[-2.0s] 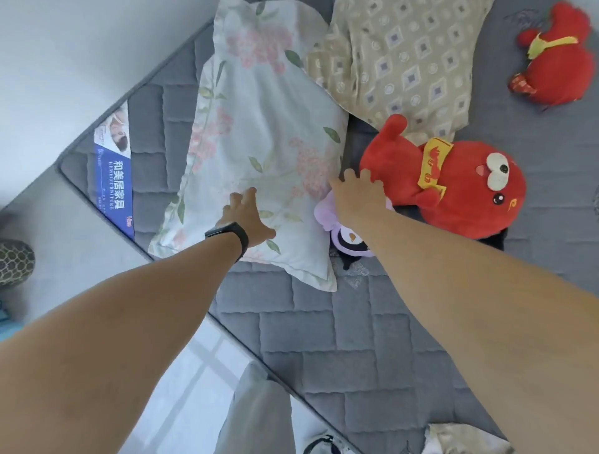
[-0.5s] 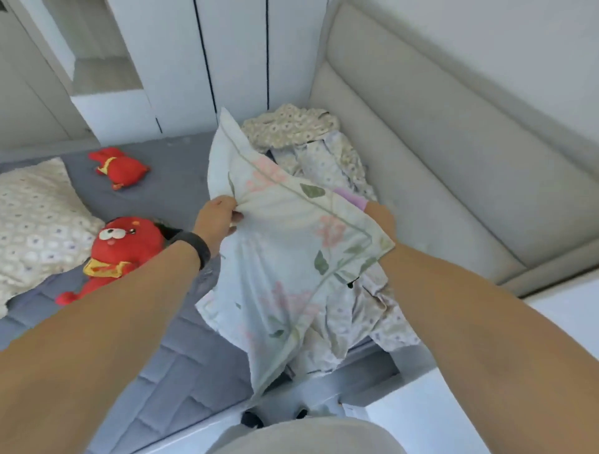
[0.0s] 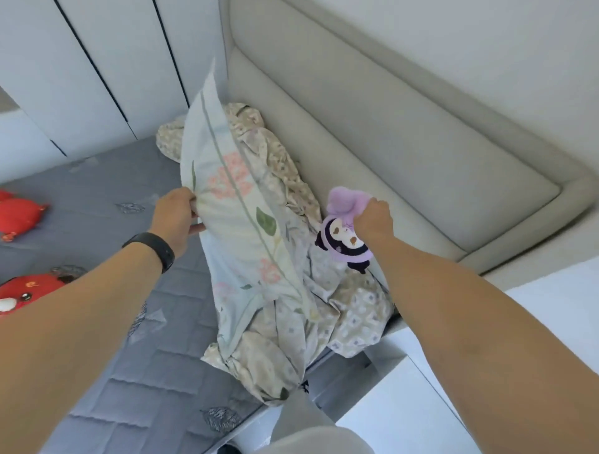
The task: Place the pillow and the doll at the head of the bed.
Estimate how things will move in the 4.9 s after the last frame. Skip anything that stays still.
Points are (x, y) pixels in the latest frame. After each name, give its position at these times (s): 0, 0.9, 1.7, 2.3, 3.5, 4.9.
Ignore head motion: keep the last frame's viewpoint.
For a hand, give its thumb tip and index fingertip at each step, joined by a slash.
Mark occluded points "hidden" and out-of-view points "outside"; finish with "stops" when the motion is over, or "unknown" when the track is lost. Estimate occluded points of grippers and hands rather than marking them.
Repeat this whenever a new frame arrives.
white floral pillow: (243, 229) (296, 239) (380, 158) (321, 229) (330, 207) (330, 207)
purple plush doll: (346, 227) hidden (318, 280) stops
large red plush dog: (26, 292) (26, 292) (26, 292) (26, 292) (26, 292) (56, 321)
left hand: (193, 198)/(205, 195) (282, 200)/(285, 203) (388, 170)/(381, 167) (323, 216)/(330, 215) outside outside
right hand: (362, 218)/(367, 212) (316, 193)/(315, 198) (401, 200)/(419, 193) (355, 233)/(373, 220) outside outside

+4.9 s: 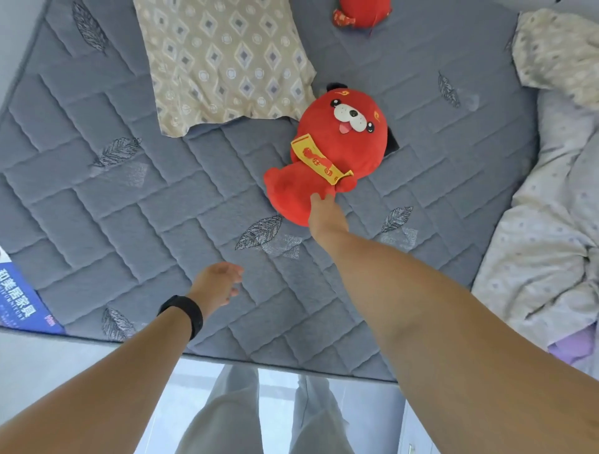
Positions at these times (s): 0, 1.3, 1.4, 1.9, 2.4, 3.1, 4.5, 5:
large red plush dog: (328, 154) outside outside outside outside outside outside outside
left hand: (233, 272)/(244, 273) outside outside outside outside outside outside unknown
right hand: (321, 213)/(317, 202) outside outside outside outside outside outside outside

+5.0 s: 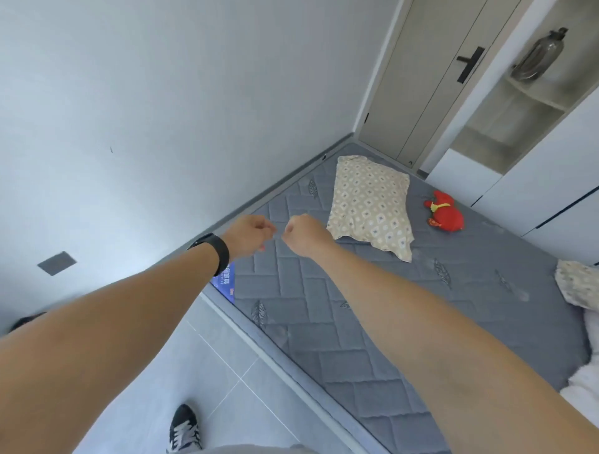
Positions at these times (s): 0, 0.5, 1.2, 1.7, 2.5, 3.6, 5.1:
left hand: (268, 232)/(274, 235) (218, 170)/(223, 173) (278, 128)/(283, 131) (302, 139)/(304, 143) (351, 124)/(352, 128) (401, 101)/(402, 103) (416, 120)/(413, 122)
right hand: (289, 233)/(287, 241) (238, 169)/(236, 172) (294, 131)/(294, 132) (308, 126)/(303, 129) (351, 120)/(355, 120) (393, 112)/(397, 116) (385, 124)/(384, 130)

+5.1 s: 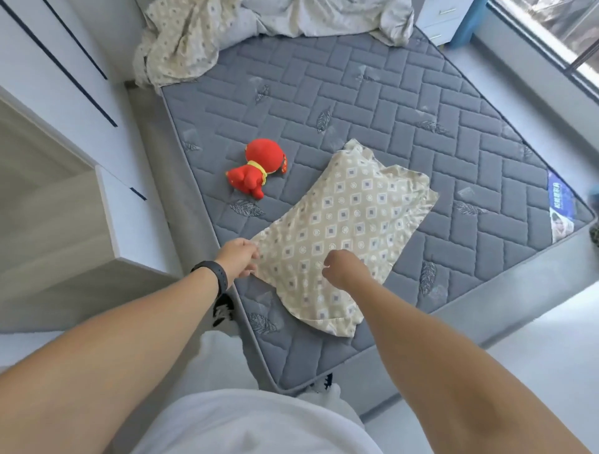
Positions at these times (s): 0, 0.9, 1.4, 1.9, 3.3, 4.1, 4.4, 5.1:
small red plush with yellow scarf: (257, 167) (258, 164) (260, 149) (230, 12) outside outside outside outside
beige diamond-patterned pillow: (342, 234) (357, 219) (342, 210) (270, 166) (217, 29) outside outside outside
left hand: (253, 247)/(258, 250) (248, 189)/(243, 166) (260, 156)/(257, 162) (221, 28)/(227, 36) outside outside outside outside
right hand: (331, 269)/(329, 266) (288, 229)/(287, 218) (292, 197)/(291, 200) (282, 98)/(275, 95) outside outside outside outside

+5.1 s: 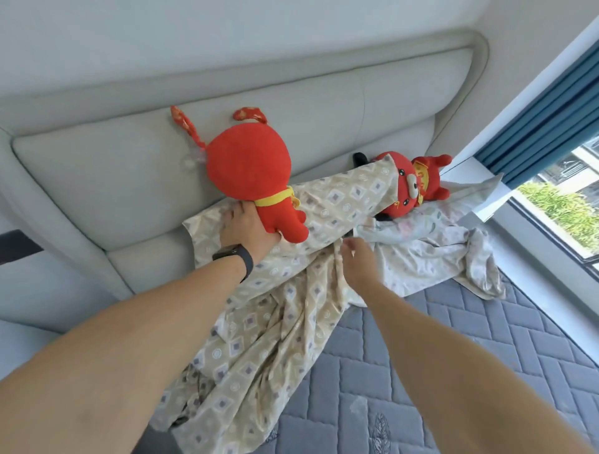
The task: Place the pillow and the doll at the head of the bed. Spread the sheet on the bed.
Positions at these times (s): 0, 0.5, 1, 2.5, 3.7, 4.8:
small red plush with yellow scarf: (257, 183) (296, 205) (296, 276) (263, 416) stops
beige patterned bed sheet: (295, 309) (295, 309) (295, 309) (295, 309) (392, 424) outside
left hand: (278, 233)/(251, 206) (274, 241)/(273, 211) (284, 326)/(279, 291) (318, 376)/(306, 352) (414, 442)/(403, 445) outside
right hand: (345, 245)/(344, 243) (350, 305)/(348, 311) (332, 307)/(327, 309) (367, 375)/(357, 373) (429, 408)/(423, 419) outside

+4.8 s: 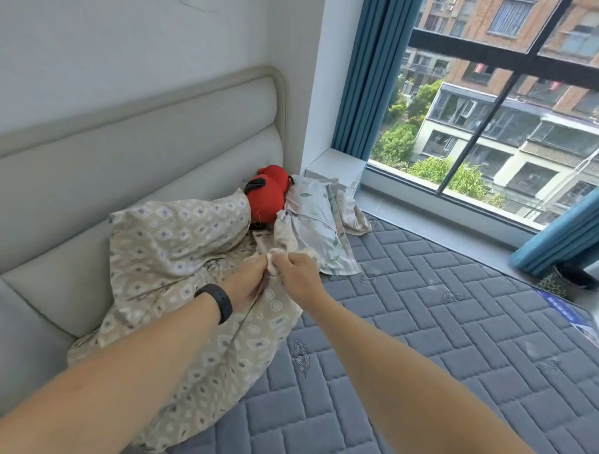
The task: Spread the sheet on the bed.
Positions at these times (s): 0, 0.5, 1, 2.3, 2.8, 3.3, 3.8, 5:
beige patterned bed sheet: (248, 314) (262, 320) (263, 341) (402, 451) outside outside outside outside
left hand: (281, 270)/(279, 270) (290, 298)/(289, 302) (287, 327)/(283, 329) (486, 453)/(478, 428) outside outside outside outside
right hand: (275, 256)/(289, 274) (301, 274)/(296, 301) (319, 288)/(324, 301) (523, 444)/(538, 452) outside outside outside outside

